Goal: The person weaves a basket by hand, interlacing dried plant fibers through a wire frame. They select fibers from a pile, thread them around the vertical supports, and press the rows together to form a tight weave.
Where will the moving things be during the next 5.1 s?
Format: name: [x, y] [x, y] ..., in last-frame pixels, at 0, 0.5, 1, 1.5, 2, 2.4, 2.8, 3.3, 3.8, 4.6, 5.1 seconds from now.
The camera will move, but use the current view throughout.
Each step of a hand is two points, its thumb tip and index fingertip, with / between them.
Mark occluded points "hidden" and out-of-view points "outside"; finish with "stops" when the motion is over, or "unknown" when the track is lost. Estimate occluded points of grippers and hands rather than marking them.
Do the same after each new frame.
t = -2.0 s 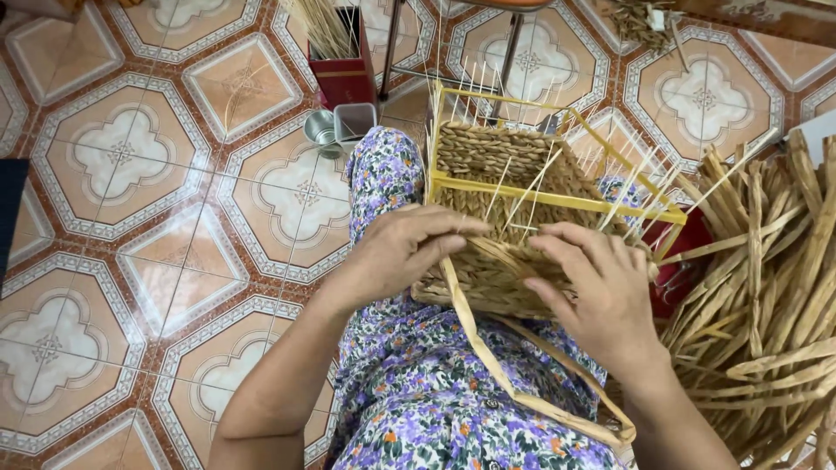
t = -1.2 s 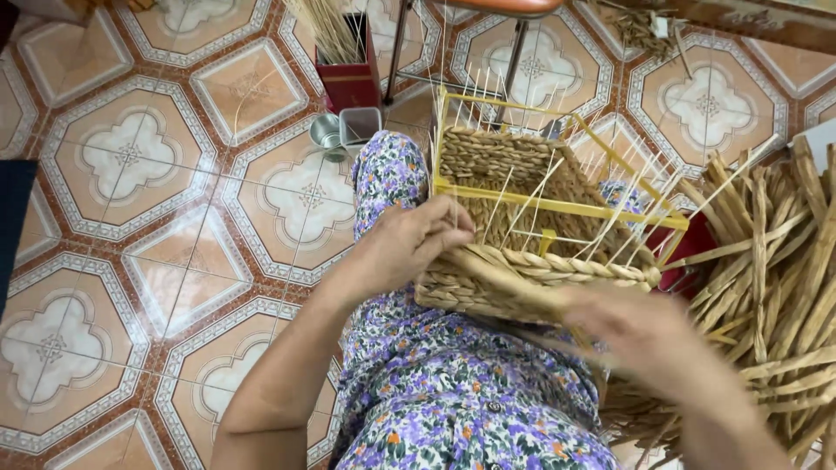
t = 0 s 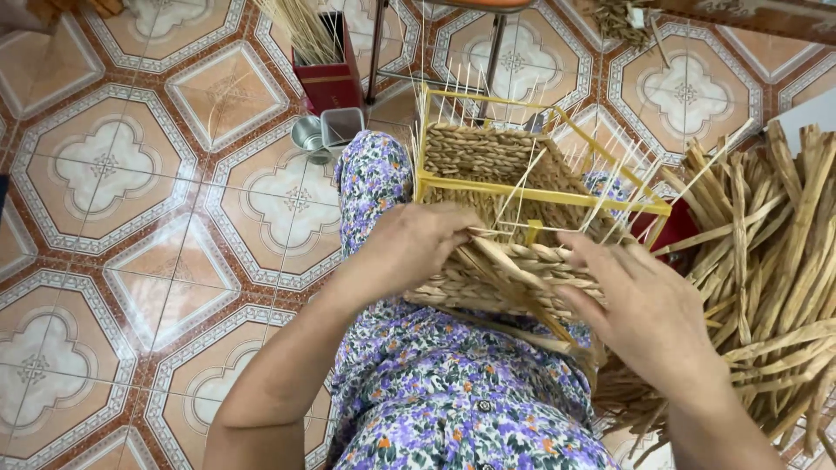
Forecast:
dried plant fiber strand: [520, 270] [553, 271] [551, 268] [525, 259] [507, 284] [494, 303] [518, 331] [501, 293] [573, 242] [593, 244] [568, 265]
dried plant fiber strand: [522, 300] [532, 309] [501, 291] [542, 218] [538, 312] [583, 245] [527, 269] [555, 271] [545, 276] [529, 283] [560, 303]
left hand: [469, 234]/[477, 231] [464, 228]/[475, 222] [462, 234]/[443, 210] [484, 240]/[472, 228] [452, 254]/[464, 241] [475, 239]/[472, 232] [488, 261]/[493, 255] [489, 253]/[485, 224] [500, 249]/[488, 243] [502, 247]/[492, 245] [503, 244]/[508, 237]
right hand: [554, 296]/[566, 231] [642, 308]/[632, 315] [505, 320]/[520, 290] [561, 278]/[560, 256] [495, 244]/[503, 224] [529, 279]/[519, 276] [549, 287]/[560, 266] [508, 319]/[519, 303] [611, 294]/[607, 284] [553, 299]/[551, 281] [609, 293]/[637, 293]

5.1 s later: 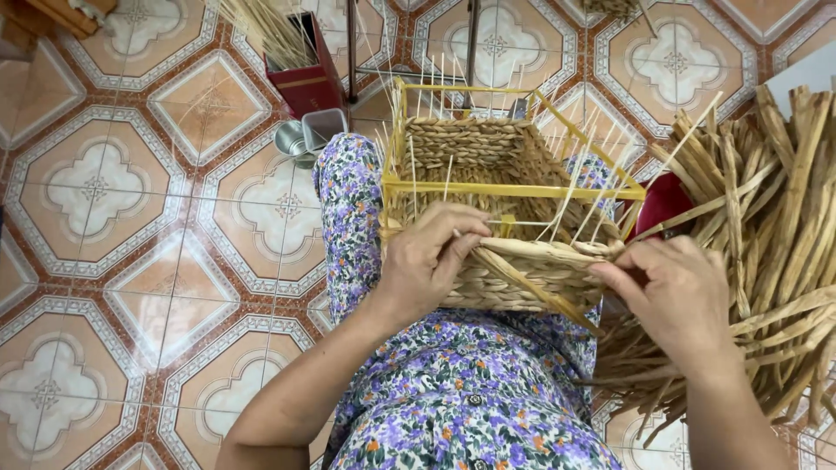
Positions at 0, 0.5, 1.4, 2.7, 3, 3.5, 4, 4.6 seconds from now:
woven basket with yellow wire frame: [494, 206] [492, 206] [490, 206] [501, 213] [505, 210] [503, 208] [510, 201] [510, 211]
dried plant fiber strand: [549, 252] [527, 249] [599, 191] [550, 310] [545, 306] [546, 299] [560, 298] [560, 298]
dried plant fiber strand: [538, 291] [528, 282] [539, 345] [436, 330] [431, 288] [531, 187] [536, 209] [567, 235]
left hand: [478, 237]/[482, 229] [473, 238]/[475, 226] [470, 293]/[482, 272] [487, 290]/[495, 250] [495, 300]/[491, 267] [491, 269]/[482, 252] [463, 242]/[444, 230] [552, 266]/[551, 252]
right hand: [595, 275]/[623, 273] [551, 306]/[558, 287] [507, 277]/[507, 262] [515, 235]/[483, 235] [508, 217]/[514, 212] [576, 103]/[586, 100] [543, 212]/[545, 214] [536, 208]/[506, 206]

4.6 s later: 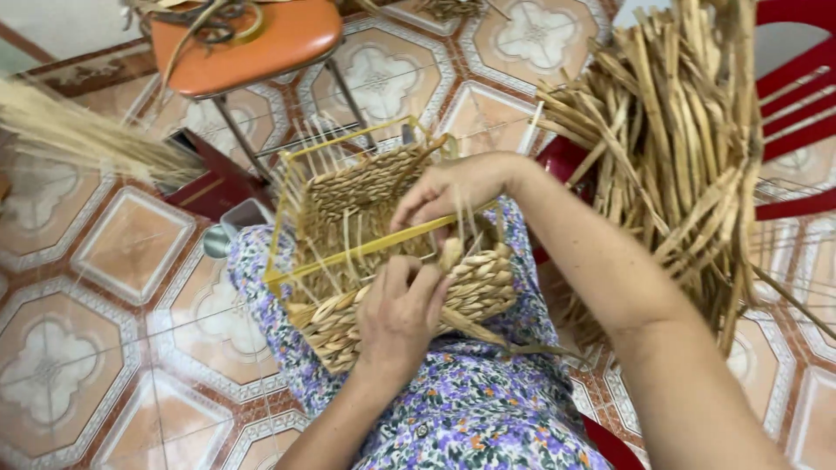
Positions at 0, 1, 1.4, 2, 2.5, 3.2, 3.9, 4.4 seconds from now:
woven basket with yellow wire frame: [392, 248] [381, 237] [368, 249] [386, 245] [380, 249] [379, 242] [368, 246] [375, 241]
dried plant fiber strand: [481, 333] [481, 333] [473, 331] [461, 328] [443, 309] [454, 314] [490, 292] [484, 266]
dried plant fiber strand: [451, 248] [398, 279] [430, 262] [536, 317] [537, 252] [560, 272] [462, 272] [463, 286]
left hand: [447, 283]/[438, 273] [384, 316]/[387, 291] [431, 335]/[435, 301] [584, 438]/[568, 423] [596, 426]/[589, 407] [372, 296]/[378, 271] [418, 302]/[409, 265] [398, 283]/[395, 269]
right hand: [415, 234]/[394, 241] [442, 257]/[431, 254] [424, 284]/[410, 259] [434, 345]/[404, 304] [521, 296]/[500, 299] [712, 260]/[680, 306] [492, 282]/[484, 272] [424, 266]/[420, 256]

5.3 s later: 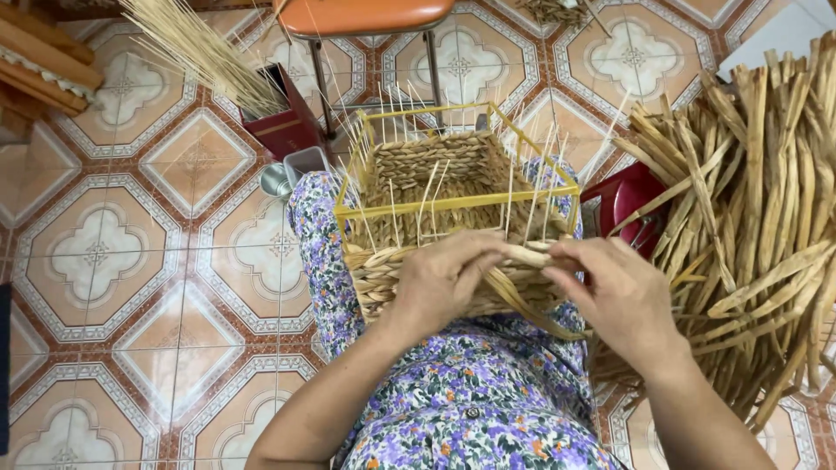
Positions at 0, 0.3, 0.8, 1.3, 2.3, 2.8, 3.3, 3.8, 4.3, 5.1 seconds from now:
dried plant fiber strand: [532, 256] [545, 255] hidden hidden [541, 292] [531, 297] [573, 220] [620, 237] [572, 263] [567, 248]
dried plant fiber strand: [529, 311] [526, 309] [540, 261] [563, 279] [564, 256] [572, 253] [557, 270] [545, 283] [560, 291] [536, 289]
left hand: [502, 263]/[509, 247] [482, 241]/[487, 235] [517, 278]/[508, 263] [483, 262]/[489, 243] [514, 252]/[516, 248] [494, 250]/[502, 205] [516, 243]/[504, 242] [507, 256]/[511, 242] [529, 255]/[548, 243] [516, 252]/[526, 209]
right hand: [550, 273]/[560, 249] [570, 274]/[588, 264] [557, 275]/[558, 255] [514, 243]/[515, 218] [598, 269]/[599, 257] [551, 326]/[559, 302] [552, 282]/[542, 263] [613, 228]/[609, 227] [596, 287]/[607, 225] [549, 322]/[558, 295]

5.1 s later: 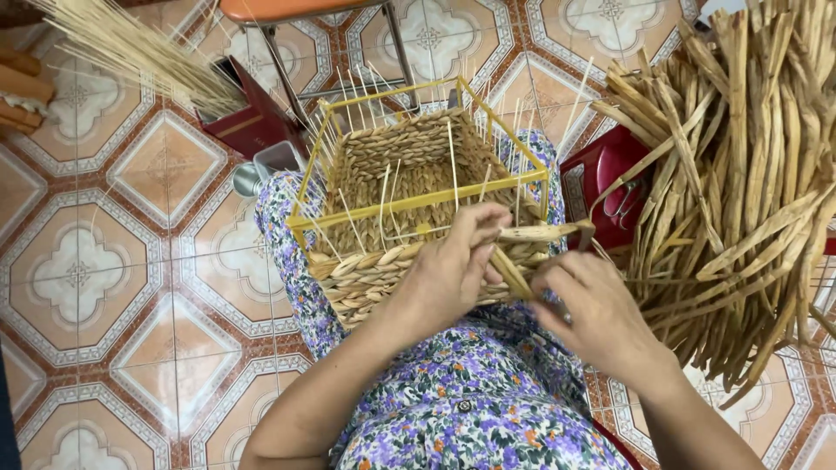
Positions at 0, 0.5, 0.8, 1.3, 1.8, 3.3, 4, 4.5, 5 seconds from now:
dried plant fiber strand: [546, 232] [548, 252] [550, 263] [552, 280] [556, 280] [425, 225] [592, 204] [547, 360] [472, 346]
dried plant fiber strand: [516, 278] [577, 197] [578, 256] [569, 229] [561, 225] [569, 266] [569, 265] [577, 270] [558, 214]
left hand: [490, 243]/[496, 197] [521, 233]/[502, 229] [487, 253]/[495, 232] [520, 228]/[520, 227] [521, 227]/[534, 214] [527, 220]/[516, 219] [484, 246]/[490, 234] [562, 253]/[559, 223] [536, 244]/[540, 225]
right hand: [534, 309]/[542, 281] [554, 253]/[550, 234] [540, 216]/[539, 205] [585, 237]/[616, 173] [583, 229]/[582, 224] [550, 193]/[539, 169] [621, 181]/[617, 181] [639, 347]/[618, 314] [564, 212]/[562, 197]

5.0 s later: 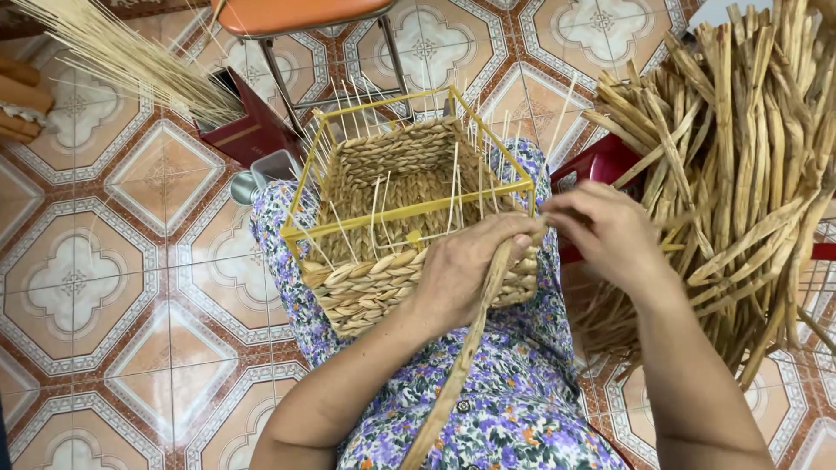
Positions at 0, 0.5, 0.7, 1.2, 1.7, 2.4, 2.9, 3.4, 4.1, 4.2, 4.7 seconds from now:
dried plant fiber strand: [468, 350] [454, 347] [450, 345] [467, 345] [458, 345] [486, 353] [474, 345] [471, 339] [467, 330] [464, 324] [481, 305]
dried plant fiber strand: [549, 219] [557, 164] [538, 155] [558, 164] [556, 172] [527, 182] [514, 203] [522, 231] [411, 314] [400, 331] [384, 373]
left hand: [527, 248]/[532, 231] [513, 226]/[518, 198] [517, 225]/[518, 198] [526, 221]/[521, 195] [518, 212]/[511, 202] [517, 236]/[501, 225] [496, 227]/[491, 220] [501, 272]/[504, 237] [343, 367]/[383, 372] [316, 382]/[354, 385] [486, 247]/[510, 221]
right hand: [555, 218]/[553, 203] [529, 205]/[534, 195] [541, 220]/[564, 193] [535, 232]/[574, 185] [529, 239]/[581, 189] [532, 246]/[555, 217] [527, 242]/[549, 211] [532, 244]/[553, 215] [535, 251]/[529, 215] [532, 248]/[519, 210] [526, 210]/[523, 197]

